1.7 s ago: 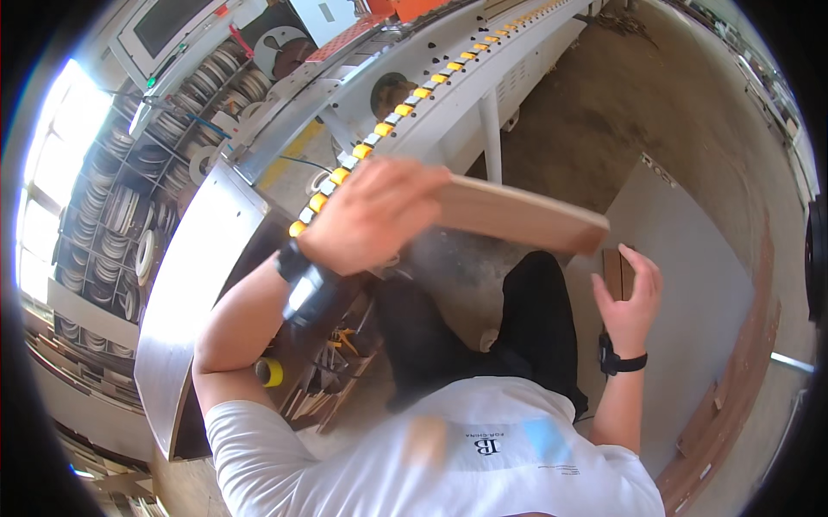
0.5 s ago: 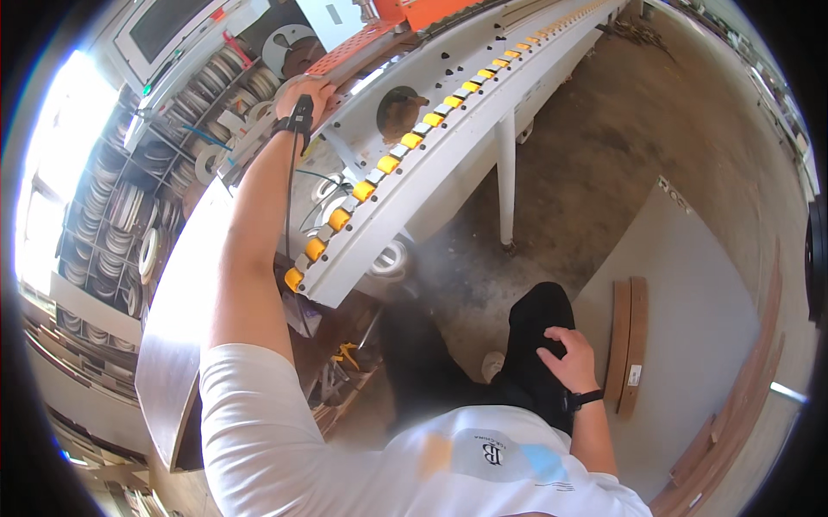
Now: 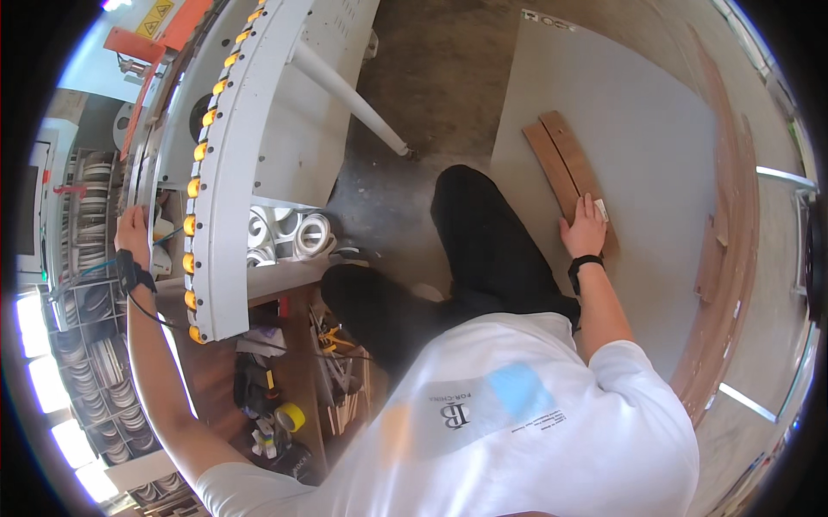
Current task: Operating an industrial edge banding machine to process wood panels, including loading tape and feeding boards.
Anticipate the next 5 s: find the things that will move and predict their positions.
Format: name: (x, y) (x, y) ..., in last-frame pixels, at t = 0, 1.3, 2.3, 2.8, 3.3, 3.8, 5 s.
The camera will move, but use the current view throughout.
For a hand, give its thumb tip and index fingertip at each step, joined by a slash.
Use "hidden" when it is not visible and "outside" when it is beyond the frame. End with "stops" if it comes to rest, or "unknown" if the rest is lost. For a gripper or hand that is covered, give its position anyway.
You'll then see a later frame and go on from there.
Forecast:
long brown wood strip: (554, 177) (426, 219) (136, 187) (137, 180) (151, 110) hidden hidden
long brown wood strip with label: (581, 174) (581, 174) (581, 174) (581, 174) (581, 174) (578, 170) (226, 241)
left hand: (137, 205)/(139, 203) (339, 244)/(341, 241) (136, 222)/(132, 214) (135, 218)/(135, 214) (144, 152)/(140, 154) (135, 207)/(134, 208) (213, 262)/(192, 248)
right hand: (567, 216)/(582, 198) (517, 223)/(524, 231) (477, 242)/(475, 224) (470, 249)/(467, 232) (492, 230)/(494, 218) (590, 226)/(608, 213) (560, 179)/(571, 152)

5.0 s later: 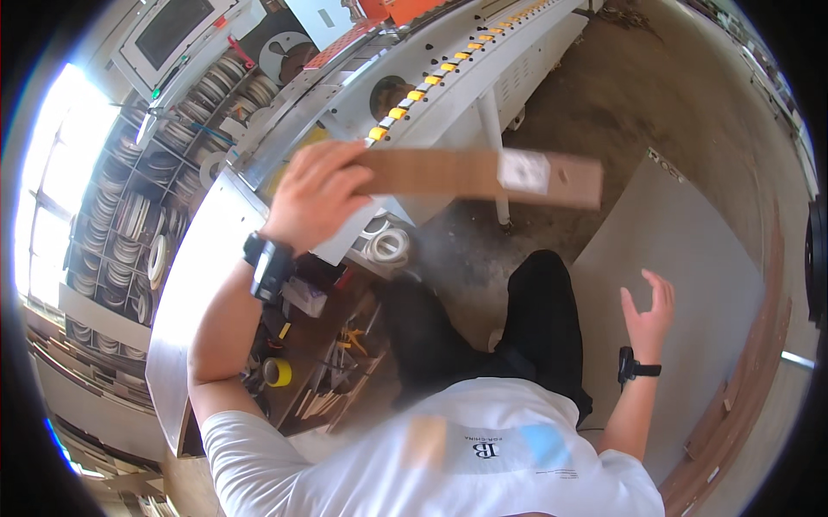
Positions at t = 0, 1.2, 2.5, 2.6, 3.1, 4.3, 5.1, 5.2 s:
long brown wood strip with label: (459, 174) (314, 89) hidden hidden hidden hidden hidden hidden
short brown wood board: hidden hidden (733, 386) (734, 385) (726, 400) (719, 396) (629, 272) (621, 272)
left hand: (364, 193)/(363, 170) (289, 114)/(289, 107) (292, 181)/(300, 171) (287, 182)/(293, 172) (302, 187)/(308, 153) (320, 179)/(321, 141) (340, 190)/(330, 144) (349, 188)/(337, 143)
right hand: (627, 289)/(644, 271) (533, 298)/(534, 298) (713, 392)/(724, 398) (722, 400)/(733, 408) (711, 420)/(716, 427) (707, 397)/(708, 415) (622, 303)/(635, 298) (615, 302)/(630, 295)

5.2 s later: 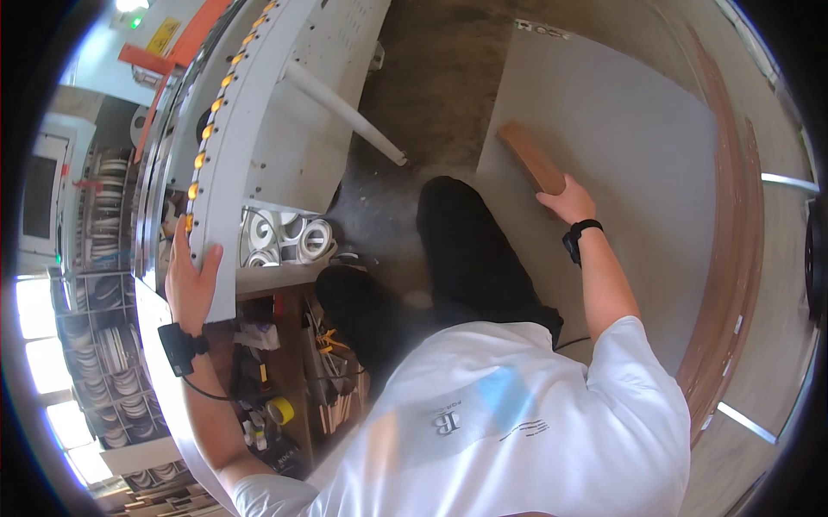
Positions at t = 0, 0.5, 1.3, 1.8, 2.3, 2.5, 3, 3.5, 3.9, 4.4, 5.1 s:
short brown wood board: (533, 159) (510, 168) (168, 165) (163, 161) (156, 162) (162, 141) (174, 109) hidden hidden hidden hidden
short brown wood board: hidden hidden (521, 167) (521, 167) (521, 167) (521, 167) (521, 167) (534, 160) (460, 162) (321, 246) (156, 173)
left hand: (210, 244)/(181, 214) (241, 252)/(228, 224) (167, 224)/(151, 206) (152, 191)/(149, 184) (164, 188)/(155, 183) (172, 166)/(161, 165) (183, 134)/(170, 131) (161, 190)/(152, 176) (244, 226)/(241, 199) (297, 255)/(284, 239) (152, 205)/(146, 195)
right hand: (541, 193)/(557, 178) (537, 193)/(555, 162) (444, 223)/(443, 183) (441, 264)/(437, 239) (443, 254)/(441, 238) (443, 251)/(441, 236) (474, 220)/(476, 205) (552, 195)/(567, 180) (515, 194)/(530, 183) (435, 222)/(438, 207) (444, 258)/(442, 242)

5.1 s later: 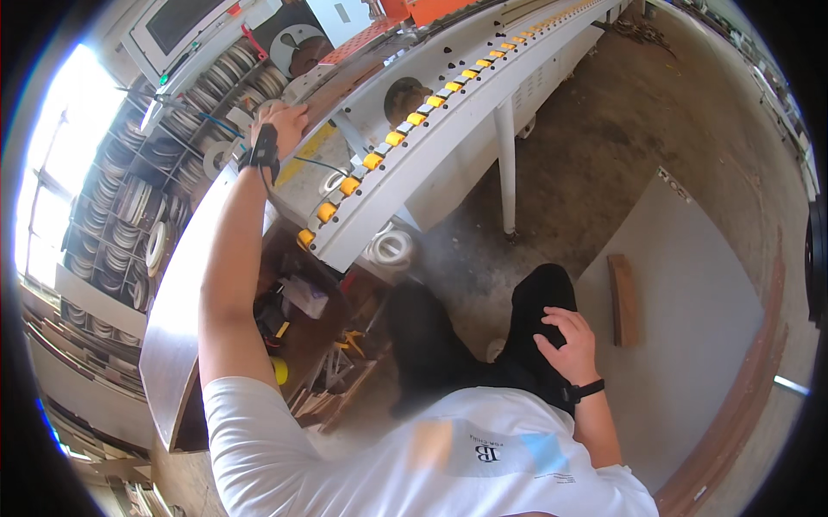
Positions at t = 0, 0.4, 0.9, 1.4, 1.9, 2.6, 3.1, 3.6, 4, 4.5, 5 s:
short brown wood board: (334, 90) (326, 87) (335, 85) (369, 54) hidden hidden hidden hidden hidden hidden hidden
short brown wood board: (625, 300) (625, 300) (625, 300) (625, 300) (623, 293) (575, 283) (574, 275) (526, 287) (403, 107) (332, 87) (327, 90)
left hand: (305, 112)/(303, 100) (301, 109)/(299, 104) (333, 114)/(314, 104) (358, 89)/(345, 70) (320, 129)/(312, 100) (511, 278)/(553, 259) (476, 258)/(509, 221) (485, 279)/(495, 276) (354, 151)/(353, 124) (307, 105)/(305, 95) (320, 118)/(308, 101)
right hand: (541, 333)/(549, 320) (529, 339)/(536, 325) (530, 334)/(535, 320) (553, 329)/(559, 318) (621, 323)/(636, 314) (595, 305)/(602, 312) (595, 310)/(609, 323) (544, 304)/(557, 296) (592, 304)/(603, 295) (532, 333)/(538, 318) (530, 328)/(535, 317)

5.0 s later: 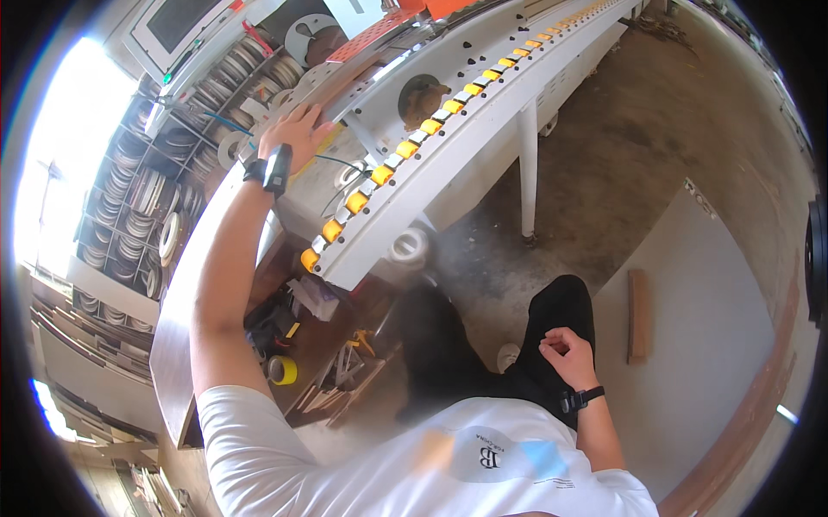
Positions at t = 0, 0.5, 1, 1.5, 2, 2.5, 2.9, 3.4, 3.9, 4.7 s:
short brown wood board: (336, 88) (390, 44) hidden hidden hidden hidden hidden hidden hidden hidden
short brown wood board: (640, 315) (640, 315) (644, 308) (649, 309) (605, 327) (542, 257) (354, 92) (342, 81) (338, 84) hidden
short brown wood board with label: hidden hidden hidden (646, 325) (646, 325) (646, 325) (646, 325) (646, 325) (646, 325) (651, 309)
left hand: (329, 119)/(317, 100) (397, 76)/(371, 54) (347, 103)/(334, 78) (339, 115)/(337, 90) (521, 279)/(543, 274) (435, 234)/(440, 219) (321, 119)/(320, 103) (317, 99)/(314, 94) (342, 117)/(321, 107) (361, 100)/(347, 70)
right hand: (543, 345)/(549, 333) (551, 344)/(558, 331) (623, 338)/(639, 332) (642, 330)/(659, 326) (608, 329)/(626, 338) (630, 315)/(639, 322) (568, 341)/(576, 343) (541, 348)/(545, 343) (546, 338)/(549, 334) (624, 331)/(638, 326)

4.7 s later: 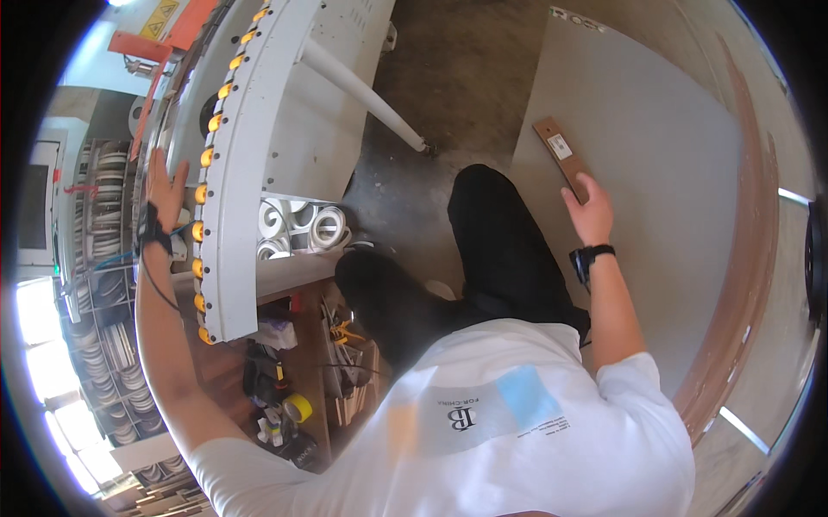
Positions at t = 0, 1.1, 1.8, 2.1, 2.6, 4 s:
short brown wood board with label: (564, 159) (472, 211) (486, 309) outside (212, 248) (152, 130)
left hand: (182, 160)/(157, 145) (325, 294)/(323, 275) (370, 294)/(361, 262) (403, 296)/(382, 267) (225, 266)/(200, 236) (171, 153)/(161, 152)
right hand: (562, 189)/(576, 176) (530, 207)/(556, 165) (499, 247)/(485, 189) (435, 293)/(426, 225) (521, 192)/(502, 193) (487, 220)/(484, 216)

